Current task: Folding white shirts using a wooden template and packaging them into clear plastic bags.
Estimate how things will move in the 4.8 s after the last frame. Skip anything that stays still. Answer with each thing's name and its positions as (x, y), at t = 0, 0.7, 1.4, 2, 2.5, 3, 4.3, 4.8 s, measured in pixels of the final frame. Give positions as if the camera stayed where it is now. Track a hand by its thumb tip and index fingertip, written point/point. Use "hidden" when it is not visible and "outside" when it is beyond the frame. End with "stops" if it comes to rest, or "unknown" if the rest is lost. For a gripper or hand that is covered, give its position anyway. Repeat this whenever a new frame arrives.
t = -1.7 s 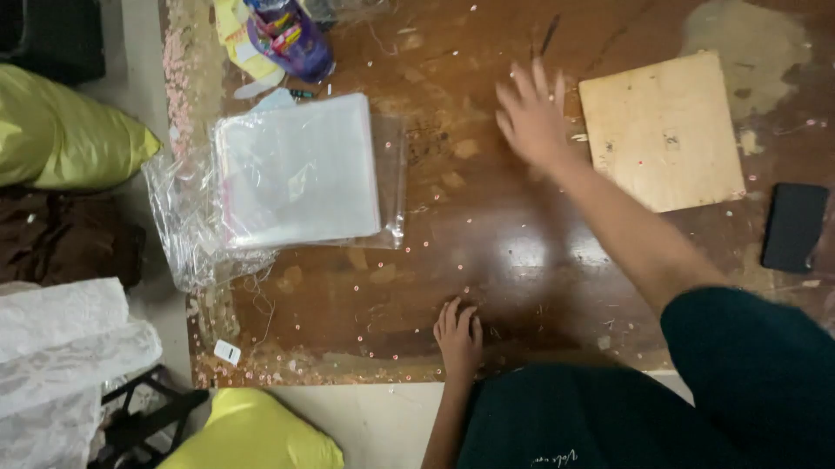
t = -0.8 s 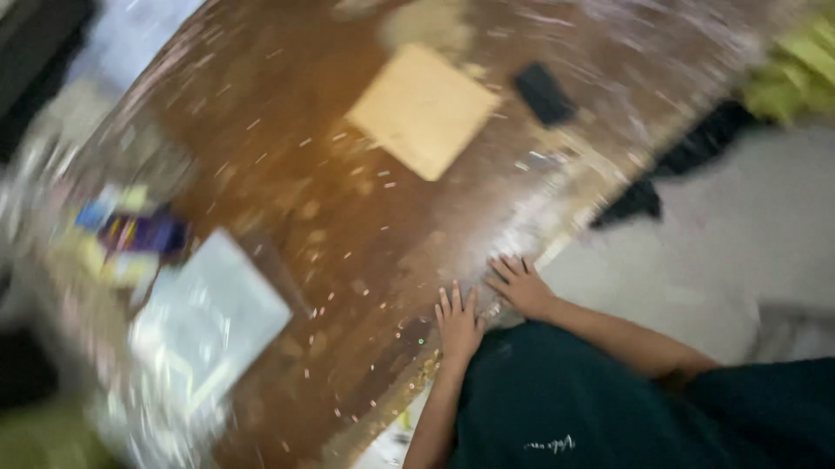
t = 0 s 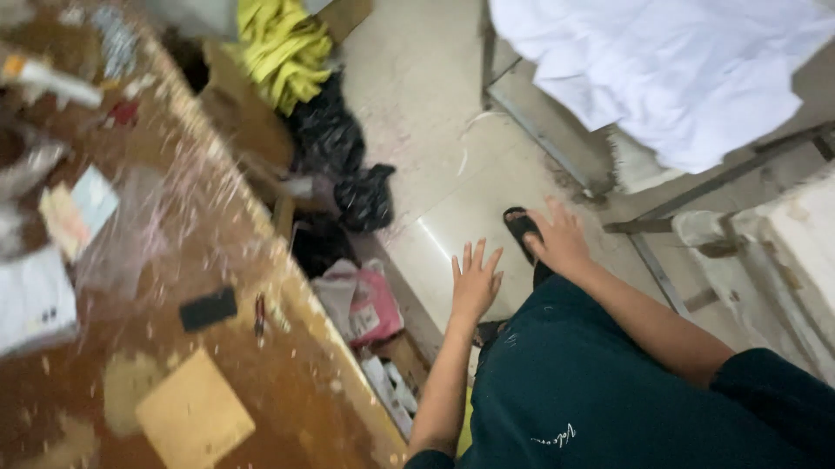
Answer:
white short-sleeved shirt: (665, 65) outside outside (434, 37) (379, 306) (340, 366) outside outside
left hand: (500, 275)/(501, 249) (549, 25)/(526, 36) outside (330, 170)/(327, 163) (352, 402)/(355, 401) (348, 438)/(355, 435) outside outside
right hand: (527, 238)/(529, 213) (678, 94)/(672, 80) outside (557, 81)/(554, 81) (435, 198)/(437, 202) (349, 245)/(347, 244) (314, 424)/(299, 417) (248, 445)/(237, 432)

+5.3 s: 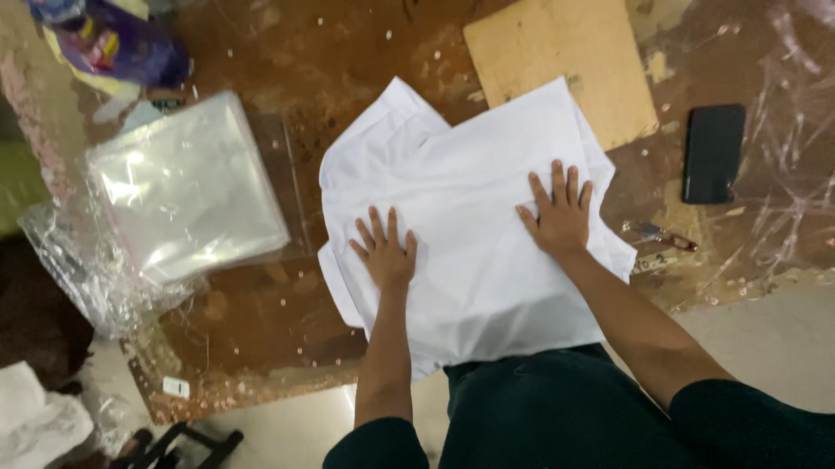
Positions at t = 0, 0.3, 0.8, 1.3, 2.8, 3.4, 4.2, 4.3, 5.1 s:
white short-sleeved shirt: (470, 228) (470, 229) (467, 236) (475, 231) (466, 232) (483, 227) (468, 233) (471, 234) (492, 266)
square wooden template board: (561, 59) (561, 59) (561, 59) (561, 59) hidden (395, 273) (385, 267) stops
left hand: (409, 234)/(391, 210) (408, 233)/(391, 208) (406, 238)/(389, 213) (407, 235)/(391, 210) (394, 239)/(376, 213) (323, 350)/(307, 337) (331, 330)/(316, 317) (332, 330)/(316, 318) (417, 410)/(392, 395)
right hand: (517, 209)/(532, 175) (518, 206)/(532, 176) (516, 209)/(530, 179) (544, 178)/(561, 151) unknown

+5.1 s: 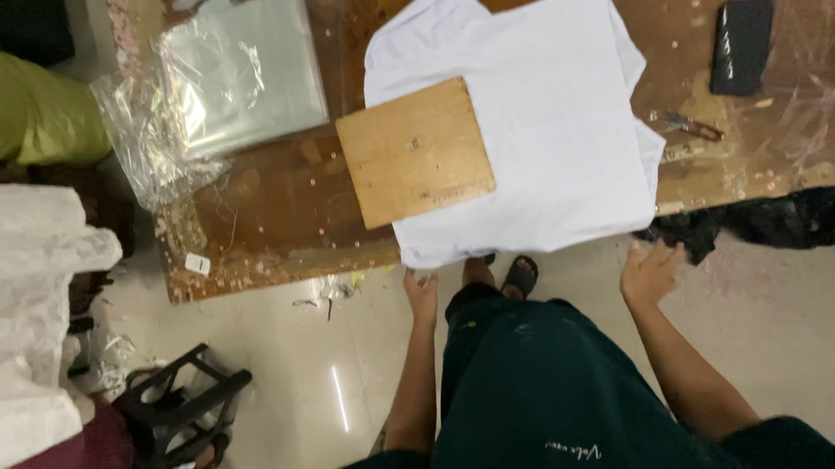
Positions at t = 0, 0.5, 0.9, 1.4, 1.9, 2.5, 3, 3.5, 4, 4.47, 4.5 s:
white short-sleeved shirt: (522, 130) (535, 136) (533, 139) (531, 139) (506, 82) (505, 67) (511, 56) (502, 54) (508, 80) (509, 107) (509, 106)
left hand: (432, 272)/(408, 265) (460, 262)/(425, 251) (461, 263)/(445, 260) (443, 252)/(449, 253) (417, 114)/(413, 98) (442, 172)/(438, 148) (417, 89)/(414, 77) outside (428, 111)/(432, 93) (445, 153)/(450, 139) (443, 152)/(447, 141)
right hand: (632, 243)/(660, 234) (547, 217)/(559, 187) (602, 233)/(632, 220) (622, 207)/(618, 208) (596, 110)/(605, 99) (581, 133)/(601, 114) (596, 38)/(604, 14) outside (610, 37)/(609, 28) (614, 72)/(611, 58) (615, 74)/(614, 60)

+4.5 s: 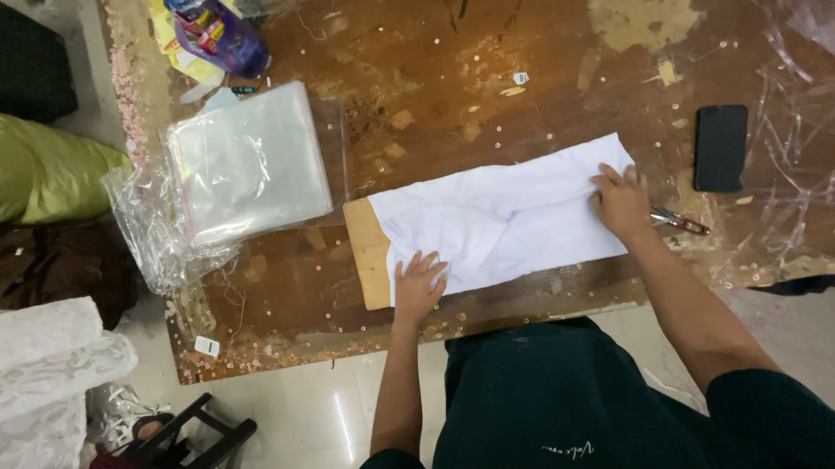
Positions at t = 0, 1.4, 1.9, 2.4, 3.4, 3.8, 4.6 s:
white short-sleeved shirt: (502, 221) (510, 220) (515, 224) (502, 227) (406, 254) (400, 244) (455, 236)
square wooden template board: (368, 251) (368, 251) (368, 251) (368, 251) (366, 259) (373, 227) (518, 280)
left hand: (442, 275)/(446, 262) (518, 237)/(509, 210) (567, 241)/(545, 215) (616, 252)/(617, 226) (383, 308)/(384, 315) (365, 308)/(355, 312) (450, 304)/(436, 299)
right hand: (599, 195)/(597, 181) (520, 164)/(522, 161) (665, 115)/(673, 108) (599, 150)/(603, 143) (384, 209)/(383, 192) (409, 192)/(410, 182) (513, 215)/(518, 204)

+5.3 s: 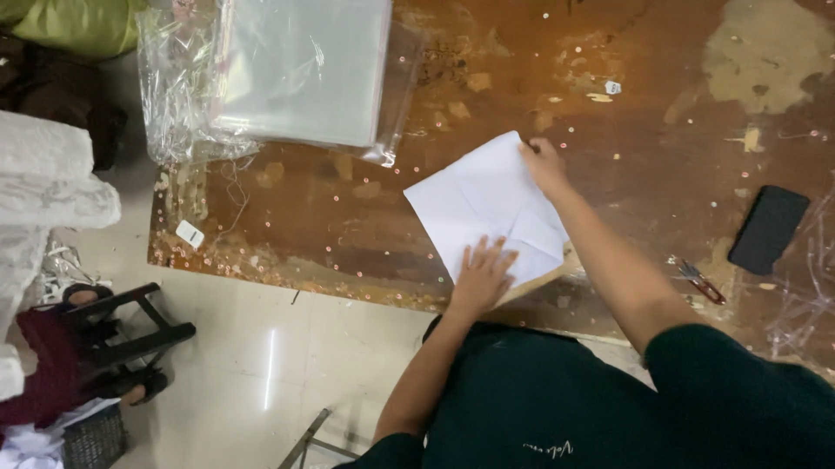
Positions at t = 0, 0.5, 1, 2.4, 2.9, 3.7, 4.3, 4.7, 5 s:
white short-sleeved shirt: (485, 208) (486, 205) (505, 214) (497, 220) (503, 231) (511, 257) (502, 234) (502, 230) (543, 242)
square wooden template board: (541, 278) (514, 285) (544, 279) (651, 135) stops
clear plastic bag: hidden hidden hidden hidden hidden (347, 88) (347, 88) (342, 79) (435, 129)
left hand: (511, 279)/(514, 253) (498, 224)/(502, 201) (515, 173)/(519, 145) (474, 287)/(468, 287) (480, 302)/(473, 302) (486, 289)/(452, 269) (445, 213)/(445, 201) (379, 161)/(377, 159) (442, 227)/(441, 223)
right hand: (521, 146)/(531, 144) (565, 200)/(571, 195) (543, 284)/(537, 289) (567, 228)/(573, 226) (580, 241)/(584, 241) (557, 272)/(577, 239) (502, 238)/(510, 237) (502, 234)/(511, 236) (539, 248)/(546, 258)

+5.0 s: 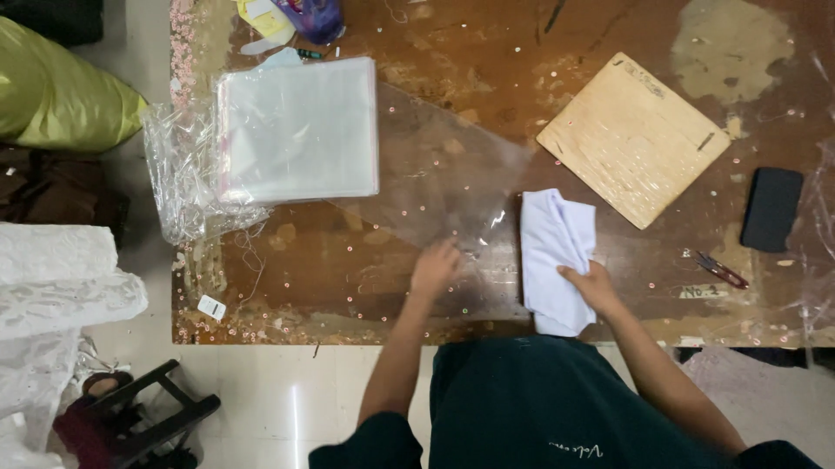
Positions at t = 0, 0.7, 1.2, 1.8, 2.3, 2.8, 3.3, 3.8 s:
white short-sleeved shirt: (558, 261) (660, 304) (653, 285) (545, 236) (558, 222) (552, 234) (560, 218) (526, 225)
clear plastic bag: (431, 169) (504, 225) (503, 218) (546, 227) (556, 230) (548, 235) (552, 212) (523, 224)
left hand: (455, 261)/(453, 257) (567, 297)/(570, 276) (562, 249)/(570, 235) (615, 315)/(630, 299) (593, 320)/(596, 284) (527, 287)/(490, 287) (608, 250)/(597, 226) (566, 292)/(577, 275)
right hand: (555, 267)/(564, 276) (660, 323)/(664, 323) (659, 327)/(660, 317) (570, 286)/(571, 280) (559, 264)/(556, 251) (548, 298)/(541, 276) (570, 267)/(554, 257) (587, 275)/(584, 255)

